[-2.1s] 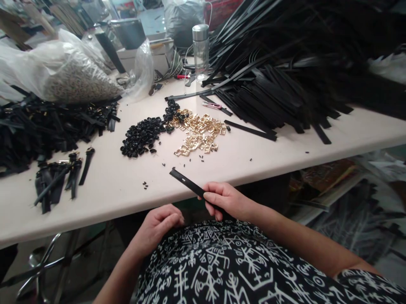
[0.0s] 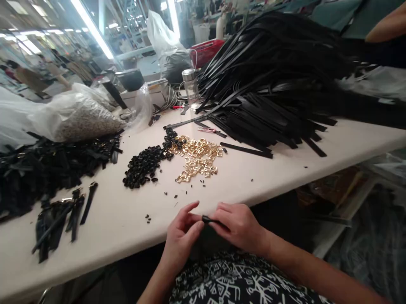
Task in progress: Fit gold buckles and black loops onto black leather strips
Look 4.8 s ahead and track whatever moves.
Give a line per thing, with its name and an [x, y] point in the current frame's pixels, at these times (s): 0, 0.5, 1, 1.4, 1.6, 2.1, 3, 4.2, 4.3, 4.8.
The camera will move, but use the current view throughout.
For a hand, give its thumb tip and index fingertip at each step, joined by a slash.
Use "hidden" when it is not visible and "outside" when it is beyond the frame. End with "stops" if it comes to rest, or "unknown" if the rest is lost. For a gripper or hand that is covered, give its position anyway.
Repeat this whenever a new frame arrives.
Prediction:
black leather strip: [214, 222] [240, 189] [241, 189] [219, 202] [217, 207] [217, 219] [222, 193] [211, 223] [214, 223] [212, 206]
small black loop: hidden [155, 179] [175, 185] [201, 198] [202, 201] [210, 218] hidden hidden hidden hidden
gold buckle: hidden hidden hidden hidden hidden hidden [182, 178] [189, 189] [188, 190] [197, 195]
left hand: [201, 220]/[197, 204] [154, 181]/[155, 179] [174, 185]/[175, 182] [204, 199]/[203, 195] [205, 201]/[203, 195] [209, 219]/[207, 214] [184, 186]/[182, 185] [192, 192]/[189, 188] [191, 193]/[188, 189] [198, 198]/[196, 189]
right hand: [213, 220]/[215, 224] [232, 187]/[233, 189] [230, 186]/[231, 190] [213, 198]/[213, 202] [210, 204]/[213, 206] [212, 223]/[208, 205] [217, 195]/[218, 203] [201, 213]/[197, 226] [204, 211]/[200, 224] [208, 206]/[200, 208]

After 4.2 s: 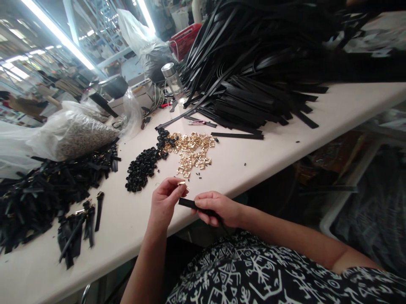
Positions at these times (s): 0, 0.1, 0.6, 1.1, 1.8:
black leather strip: [206, 211] [208, 210] [205, 196] [205, 196] [199, 200]
gold buckle: [181, 183] [181, 184] [189, 188] [200, 195] [202, 200]
left hand: [184, 186]/[182, 182] [183, 187]/[181, 183] [190, 191]/[189, 183] [198, 195]/[198, 185] [202, 200]/[196, 198]
right hand: [194, 204]/[194, 216] [197, 202]/[196, 214] [202, 196]/[195, 199] [205, 199]/[205, 206] [203, 207]/[210, 214]

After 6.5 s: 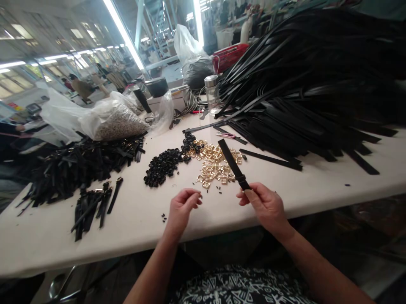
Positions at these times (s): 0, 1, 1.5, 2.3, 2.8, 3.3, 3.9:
black leather strip: [239, 175] [219, 183] [205, 186] [205, 187] [206, 190] [204, 194] [200, 198]
small black loop: [241, 179] [221, 187] [207, 190] [209, 193] [207, 192] [209, 197] [207, 200]
gold buckle: [246, 192] [228, 201] [213, 202] hidden hidden hidden hidden
small black loop: [200, 197] [189, 185] [200, 195] [209, 198] [209, 202] stops
left hand: [198, 194]/[199, 194] [189, 189]/[184, 183] [207, 199]/[200, 197] [208, 199]/[204, 193] [211, 206]/[211, 202] [205, 198]/[203, 198] [205, 198]/[210, 196]
right hand: [244, 190]/[240, 193] [227, 199]/[227, 203] [209, 202]/[212, 207] [214, 204]/[216, 209] [212, 209]/[210, 209] [218, 204]/[218, 208] [218, 205]/[219, 210]

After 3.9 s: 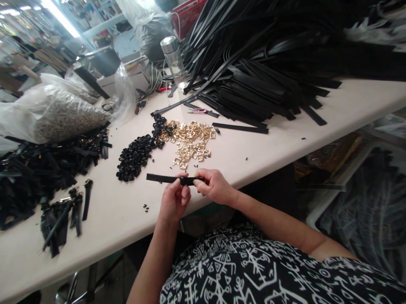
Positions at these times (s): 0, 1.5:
left hand: [180, 179]/[186, 176] [188, 185]/[193, 178]

